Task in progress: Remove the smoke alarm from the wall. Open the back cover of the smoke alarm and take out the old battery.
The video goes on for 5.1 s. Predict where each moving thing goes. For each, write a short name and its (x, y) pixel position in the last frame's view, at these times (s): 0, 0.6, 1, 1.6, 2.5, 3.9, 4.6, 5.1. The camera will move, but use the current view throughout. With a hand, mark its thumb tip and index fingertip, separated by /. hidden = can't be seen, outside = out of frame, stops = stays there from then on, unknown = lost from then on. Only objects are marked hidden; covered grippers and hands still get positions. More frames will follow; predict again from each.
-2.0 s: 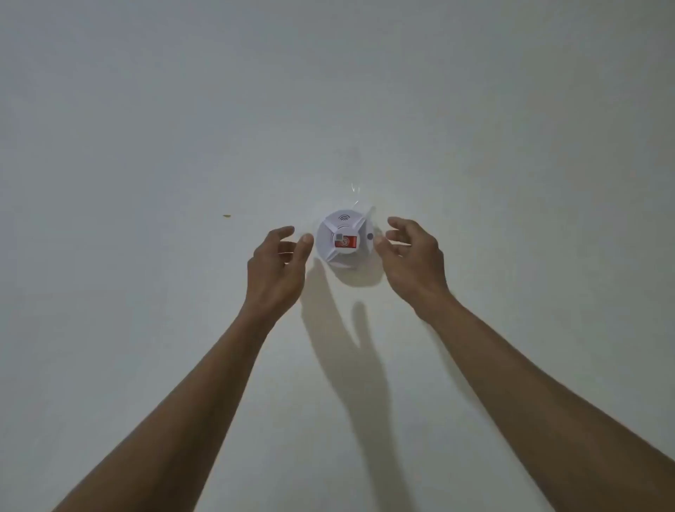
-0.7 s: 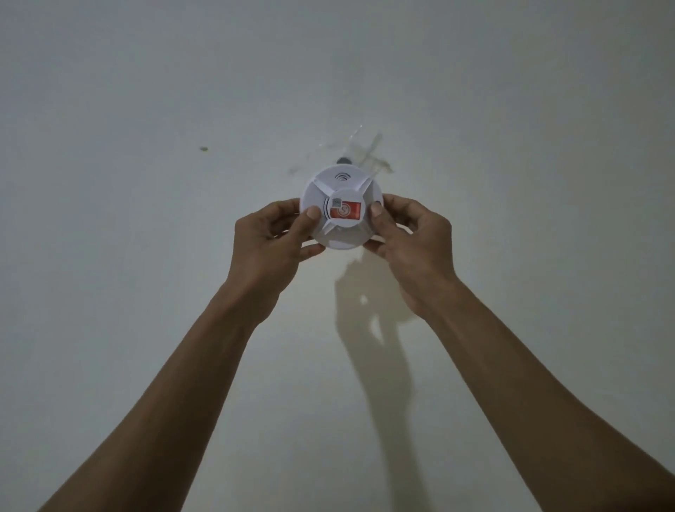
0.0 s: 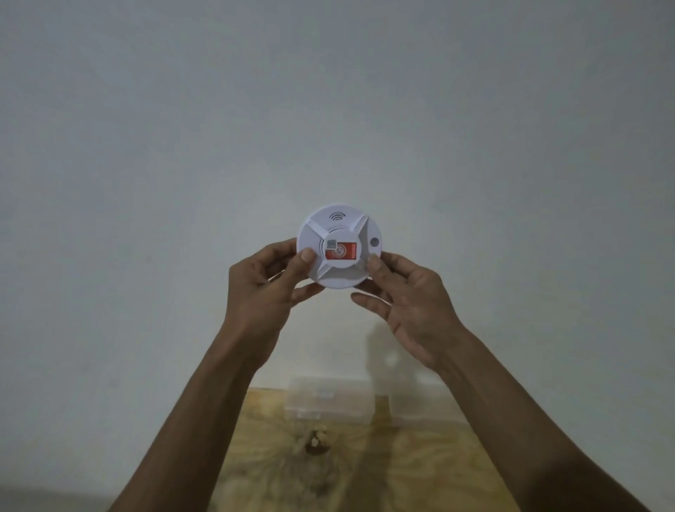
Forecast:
round white smoke alarm: (340, 246) (344, 427) (350, 478) outside outside stops
left hand: (309, 254)/(311, 244) (352, 427)/(347, 422) outside/(332, 443) outside/(327, 483) outside/(333, 479) outside/(330, 475) outside/(330, 477) outside/(333, 481)
right hand: (371, 260)/(360, 257) (372, 445)/(377, 414) outside/(373, 441) outside/(358, 482) outside/(336, 477) outside/(395, 470) (388, 511)/(401, 481) outside/(345, 508)

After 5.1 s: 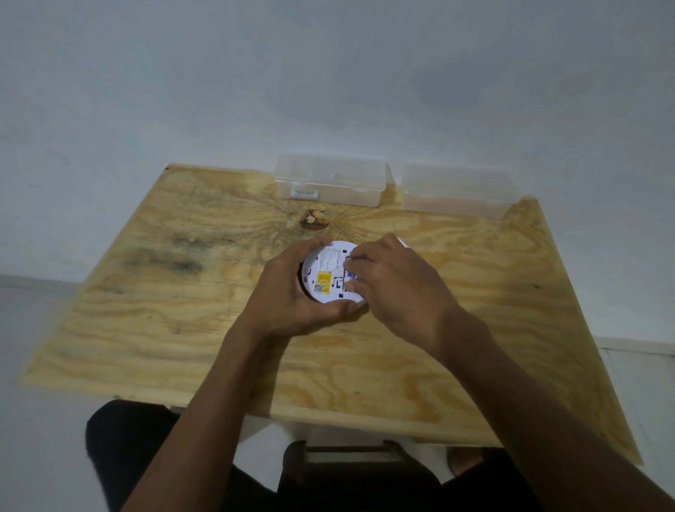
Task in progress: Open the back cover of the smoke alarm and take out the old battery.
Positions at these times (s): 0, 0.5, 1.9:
right hand: (352, 283)/(347, 269) (377, 296)/(349, 273) (365, 254)/(361, 262)

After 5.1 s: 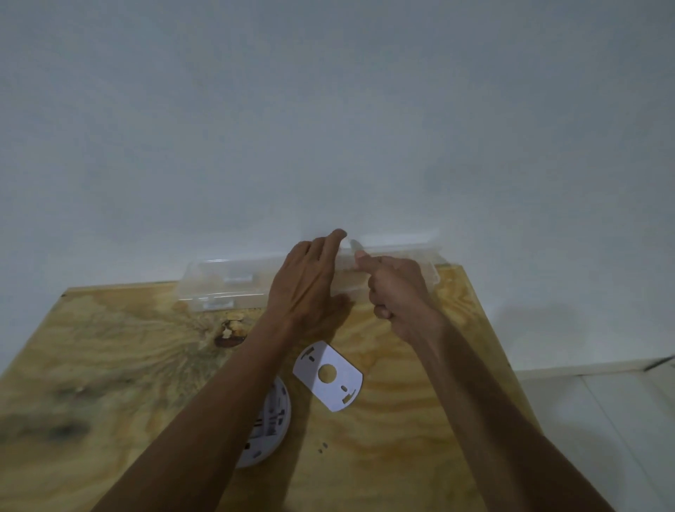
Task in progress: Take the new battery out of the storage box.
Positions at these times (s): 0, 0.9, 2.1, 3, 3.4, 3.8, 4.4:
clear plastic box with label: (228, 284) (228, 284) (228, 284) (228, 284) (246, 284) stops
clear plastic box: (385, 265) (385, 251) (380, 275) (376, 275) (381, 273) stops
left hand: (349, 301)/(341, 239) (349, 306)/(332, 224) (334, 304)/(336, 279) (341, 297)/(337, 271) (216, 312)/(215, 276) (215, 304)/(203, 276) (217, 310)/(205, 274)
right hand: (359, 254)/(354, 268) (375, 274)/(370, 251) (406, 281)/(404, 258) (404, 285)/(401, 269) (276, 291)/(281, 310) (276, 284)/(268, 308) (220, 289)/(219, 303)

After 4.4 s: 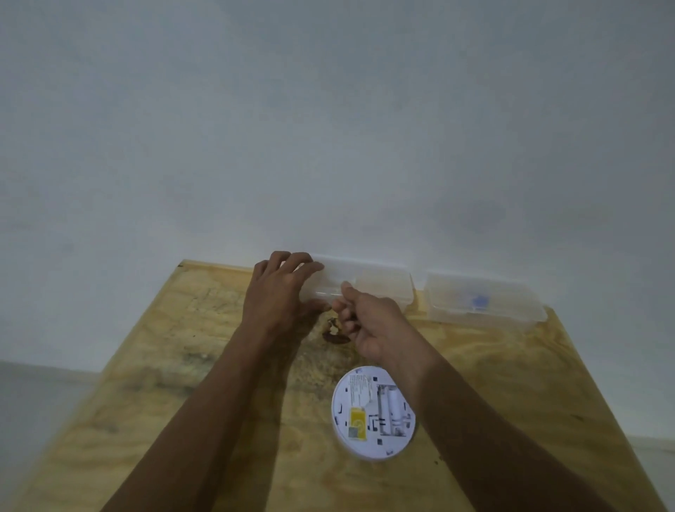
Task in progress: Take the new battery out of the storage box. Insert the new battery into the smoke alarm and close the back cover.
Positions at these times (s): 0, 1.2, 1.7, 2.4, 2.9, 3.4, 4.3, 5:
white and yellow AA battery: hidden hidden hidden hidden hidden hidden (457, 380) (399, 407)
white and yellow AA battery: hidden hidden hidden hidden hidden hidden (463, 386) (421, 409)
left hand: (329, 307)/(318, 271) (326, 300)/(307, 232) (318, 304)/(306, 231) (323, 307)/(312, 265) (322, 299)/(318, 286) (321, 300)/(317, 282) (399, 449)/(364, 359) (399, 462)/(377, 370)
right hand: (338, 288)/(335, 301) (315, 272)/(323, 301) (305, 270)/(319, 286) (392, 302)/(395, 268) (391, 298)/(391, 289) (462, 303)/(439, 336) (456, 363)/(445, 357) (390, 413)/(389, 396)

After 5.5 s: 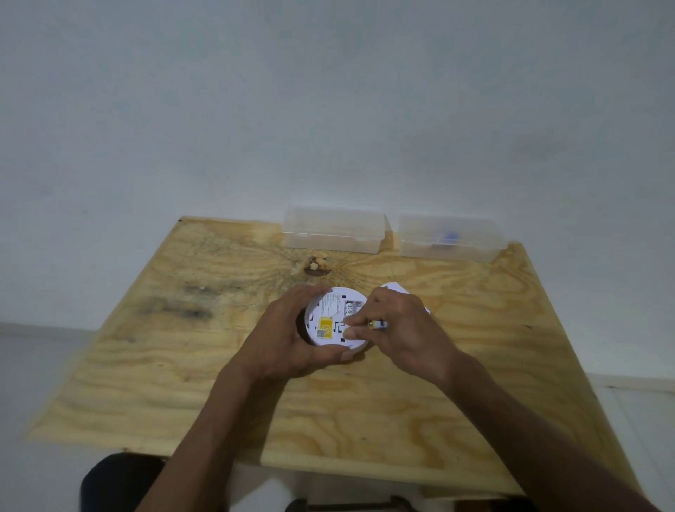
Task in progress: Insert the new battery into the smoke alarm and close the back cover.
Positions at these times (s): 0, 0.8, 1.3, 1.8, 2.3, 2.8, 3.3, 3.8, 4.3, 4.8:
white back cover plate: (397, 289) (397, 289) (397, 289) (397, 289) (397, 289) (397, 289) (398, 304) (398, 296) (350, 307) (337, 313)
white and yellow AA battery: (350, 311) (350, 318) (350, 318) (350, 317) (350, 319) (351, 320) (350, 319) (350, 319) (349, 332) hidden
white and yellow AA battery: (377, 324) (401, 309) (364, 312) (359, 321) (358, 327) (359, 324) (359, 320) (359, 321) (358, 333) hidden
right hand: (344, 329)/(343, 316) (393, 291)/(379, 282) (356, 284)/(365, 282) (354, 300)/(363, 302) (360, 306)/(365, 312) (355, 310)/(362, 309) (387, 300)/(412, 289) (383, 308)/(400, 282) (344, 310)/(346, 293) (336, 331)/(331, 301)

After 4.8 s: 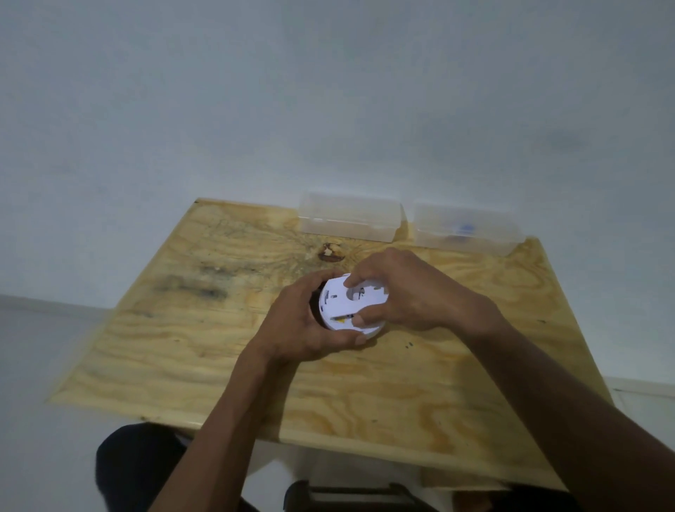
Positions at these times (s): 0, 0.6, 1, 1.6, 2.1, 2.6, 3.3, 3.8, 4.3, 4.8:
white back cover plate: (354, 296) (353, 301) (356, 302) (357, 301) (357, 301) (356, 301) (354, 299) (354, 299) (358, 300) (364, 312)
left hand: (367, 336)/(351, 276) (364, 339)/(344, 275) (365, 338)/(347, 276) (363, 340)/(347, 275) (363, 338)/(346, 275) (364, 335)/(347, 274) (362, 335)/(341, 274) (365, 332)/(343, 274) (369, 337)/(347, 278) (355, 344)/(335, 283)
right hand: (351, 315)/(346, 285) (357, 313)/(343, 287) (361, 311)/(353, 275) (364, 312)/(356, 277) (362, 315)/(357, 277) (360, 313)/(337, 291) (362, 312)/(337, 298) (354, 312)/(337, 291) (354, 311)/(346, 288) (361, 312)/(353, 294)

